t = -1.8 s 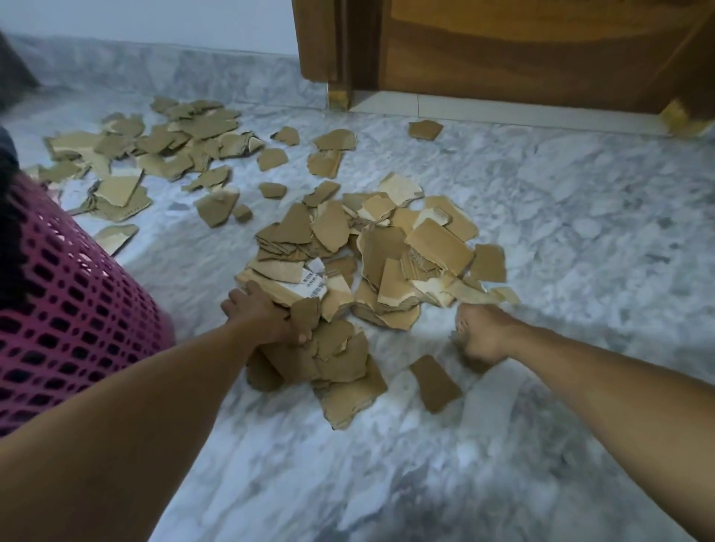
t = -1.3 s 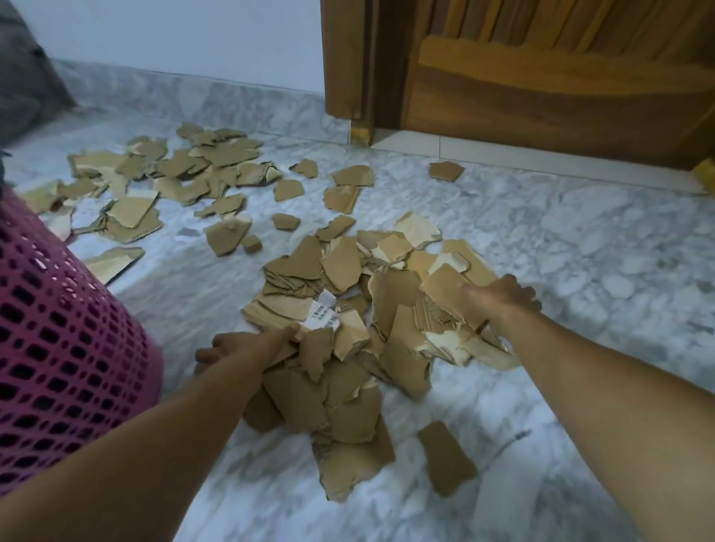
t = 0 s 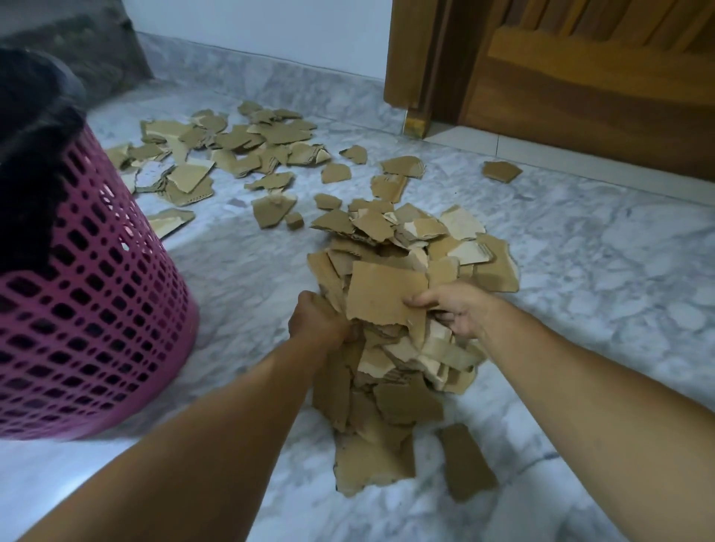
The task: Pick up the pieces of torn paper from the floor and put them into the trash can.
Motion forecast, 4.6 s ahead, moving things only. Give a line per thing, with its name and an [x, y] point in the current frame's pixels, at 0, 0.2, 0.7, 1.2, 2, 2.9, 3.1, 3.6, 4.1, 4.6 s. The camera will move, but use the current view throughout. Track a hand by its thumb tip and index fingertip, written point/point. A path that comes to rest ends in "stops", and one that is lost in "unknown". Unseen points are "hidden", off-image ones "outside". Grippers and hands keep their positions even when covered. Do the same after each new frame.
cardboard scraps with white shipping label: [332, 318] [329, 319] [296, 255] outside outside outside stops
large bunch of tan and cream cardboard scraps: [400, 313] [437, 305] [438, 240] outside outside stops
bunch of brown cardboard scraps: [374, 445] [374, 445] [374, 445] [374, 445] [374, 445] [374, 445] [374, 445] [380, 406] [360, 377] [353, 366]
cardboard scraps with red sticker: hidden hidden hidden [411, 334] [411, 334] [411, 334] [411, 334] [411, 334] [418, 349] [404, 329]
left hand: [357, 328]/[325, 303] [340, 333]/[306, 302] [299, 279]/[269, 238] outside outside [319, 361]/[307, 295] [361, 463]/[366, 348] [384, 448]/[396, 386] [354, 399]/[345, 325] [362, 364]/[290, 341]
right hand: [400, 307]/[413, 304] [444, 295]/[448, 291] [458, 231]/[465, 226] outside outside [425, 343]/[434, 328] [459, 453]/[465, 399] [469, 477]/[462, 425] [431, 353]/[441, 320] [398, 361]/[422, 332]

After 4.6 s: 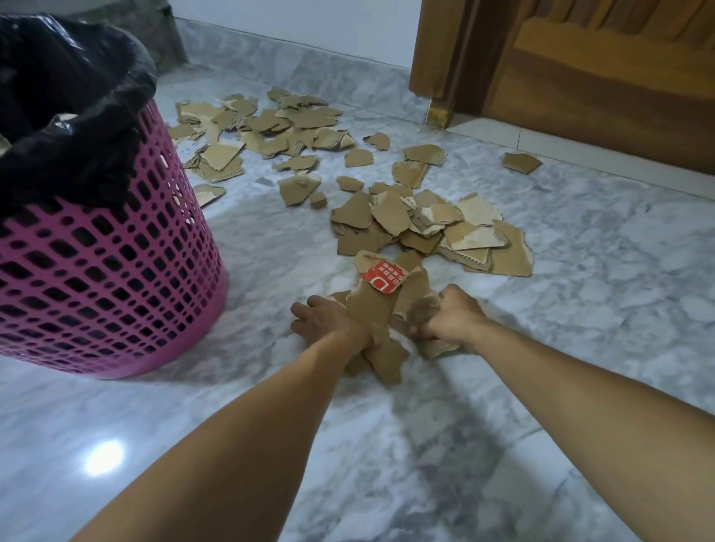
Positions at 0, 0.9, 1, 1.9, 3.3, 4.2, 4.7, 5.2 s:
pink trash can with black liner: [98, 201] [98, 201] [98, 201] [98, 201] [98, 201] [169, 208] [221, 172] [192, 158]
bunch of brown cardboard scraps: [371, 330] [366, 317] [362, 318] [317, 329] outside [57, 180] [57, 180] hidden
cardboard scraps with red sticker: [418, 307] [397, 251] [402, 246] [342, 269] [66, 32] [202, 92] stops
left hand: [378, 332]/[312, 308] [374, 326]/[332, 290] [364, 329]/[324, 293] [295, 331]/[285, 292] outside outside [29, 2]/outside outside
right hand: [411, 333]/[436, 309] [375, 247]/[396, 244] [381, 239]/[402, 233] [317, 268]/[334, 258] outside [230, 49]/[222, 29] outside/[296, 5] [370, 12]/[386, 30]

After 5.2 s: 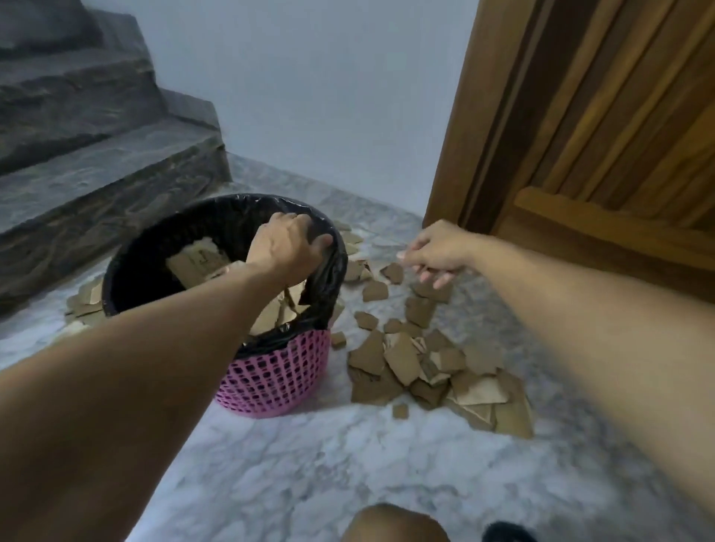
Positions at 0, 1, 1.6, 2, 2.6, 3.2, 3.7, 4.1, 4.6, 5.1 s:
small bunch of tan cardboard scraps: [385, 363] [400, 353] [404, 351] [404, 350] [399, 347] [408, 321] [409, 209] [246, 176] [192, 297] hidden
stack of cream and tan cardboard scraps: [483, 393] [487, 393] [509, 365] [496, 334] [436, 359] [472, 330] [489, 226] [344, 169] [258, 283] [258, 283]
left hand: [328, 234]/[310, 237] [421, 374]/[355, 357] [414, 358]/[369, 354] [416, 368]/[374, 357] [404, 366]/[380, 355] [407, 340]/[385, 322] [406, 240]/[394, 227] [238, 210]/[225, 193] [209, 292]/[184, 281] [383, 237]/[368, 223]
right hand: [394, 257]/[405, 263] [465, 392]/[519, 382] [499, 365]/[516, 352] [485, 331]/[496, 319] [436, 361]/[452, 344] [471, 334]/[482, 305] [491, 234]/[512, 193] [342, 174]/[366, 137] [281, 235]/[306, 222] [437, 237]/[446, 231]

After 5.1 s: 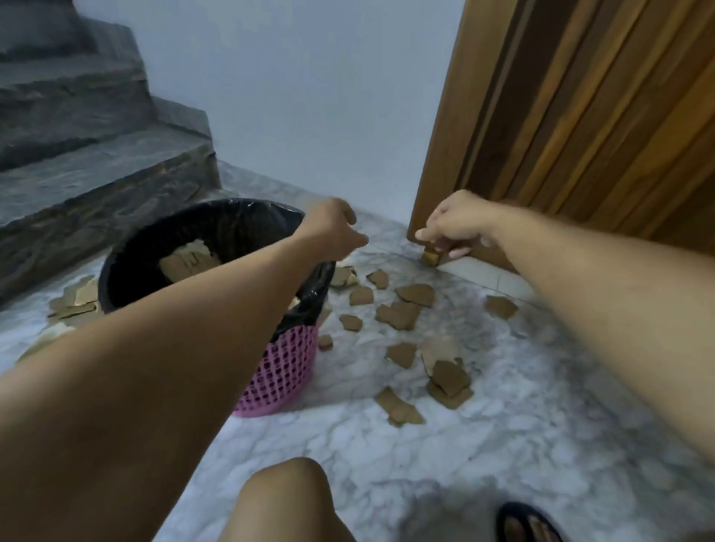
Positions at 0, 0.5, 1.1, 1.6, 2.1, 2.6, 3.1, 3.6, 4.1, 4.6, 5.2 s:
handful of small brown cardboard scraps: [398, 407] [398, 407] [404, 392] [407, 350] [396, 350] [407, 376] [407, 377] [408, 377] [413, 375] [390, 300] [403, 312]
stack of brown and cream cardboard scraps: [447, 374] [447, 374] [442, 375] [434, 359] [433, 367] [446, 370] [434, 417] [452, 395] [468, 335] [434, 286] [445, 284]
left hand: [368, 238]/[354, 225] [406, 390]/[399, 360] [404, 395]/[400, 385] [409, 356]/[401, 343] [396, 356]/[389, 352] [400, 385]/[403, 374] [399, 388]/[403, 380] [404, 385]/[404, 379] [414, 387]/[404, 374] [397, 312]/[385, 302] [402, 318]/[389, 306]
right hand: [417, 239]/[426, 234] [470, 349]/[477, 343] [443, 390]/[456, 377] [437, 361]/[443, 348] [432, 366]/[439, 337] [441, 371]/[448, 348] [436, 414]/[419, 389] [447, 406]/[439, 375] [461, 347]/[466, 331] [427, 288]/[430, 285] [436, 290]/[442, 280]

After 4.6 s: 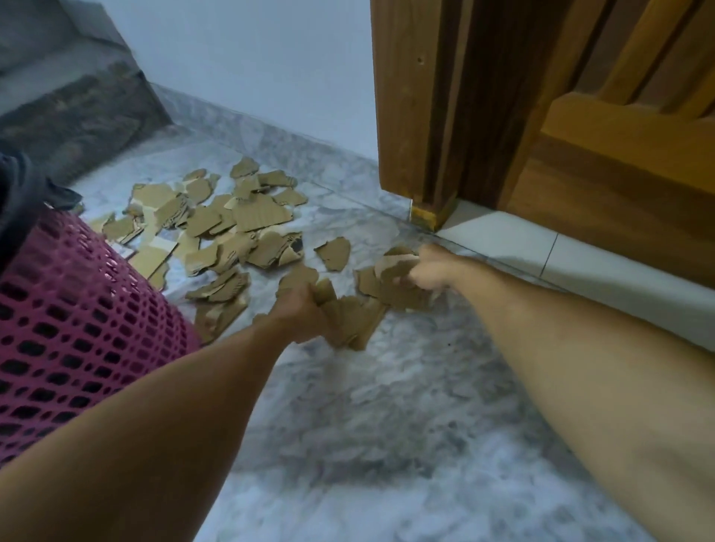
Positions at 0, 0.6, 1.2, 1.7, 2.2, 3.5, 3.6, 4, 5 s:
pink trash can with black liner: [67, 313] [67, 313] [67, 313] [67, 313] [67, 313] outside outside outside outside
handful of small brown cardboard scraps: [324, 302] [358, 315] [366, 320] [286, 249] outside hidden hidden hidden hidden
stack of brown and cream cardboard scraps: [400, 279] [432, 273] [510, 312] [395, 247] [126, 105] outside stops
left hand: [330, 324]/[318, 302] [351, 326]/[340, 302] [362, 318]/[353, 305] [269, 251]/[266, 242] outside outside outside outside [135, 302]/[109, 295]
right hand: [397, 279]/[411, 271] [417, 280]/[438, 260] [489, 310]/[528, 282] [370, 248]/[384, 217] outside/[62, 48] outside outside outside [248, 231]/[260, 222]

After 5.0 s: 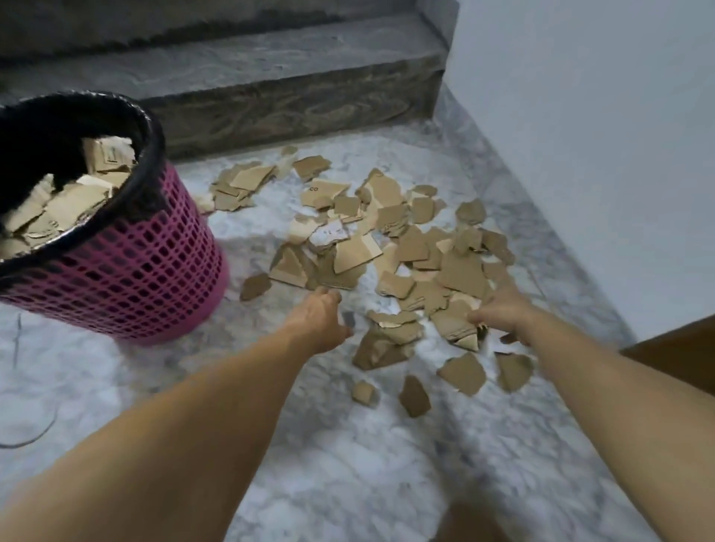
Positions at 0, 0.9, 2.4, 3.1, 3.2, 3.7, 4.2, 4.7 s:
bunch of dark brown cardboard scraps: [385, 341] [400, 331] [368, 344] stops
handful of brown cardboard scraps: [307, 268] [307, 268] [334, 277] [352, 276] [349, 264] [237, 139] outside [28, 235]
bunch of long crumpled cardboard scraps: [447, 300] [450, 300] [421, 257] [401, 236] [397, 225] [324, 93] [67, 89] [84, 183]
left hand: [354, 326]/[336, 298] [395, 333]/[375, 315] [345, 275]/[302, 253] [350, 271]/[334, 264] [342, 257]/[326, 250] [231, 120]/[201, 109] outside [13, 188]/outside
right hand: [466, 320]/[481, 319] [447, 329]/[464, 319] [419, 272]/[465, 245] [412, 249]/[434, 245] [408, 238]/[432, 234] [328, 125]/[367, 123] [46, 117]/[89, 107] [122, 128]/[146, 115]

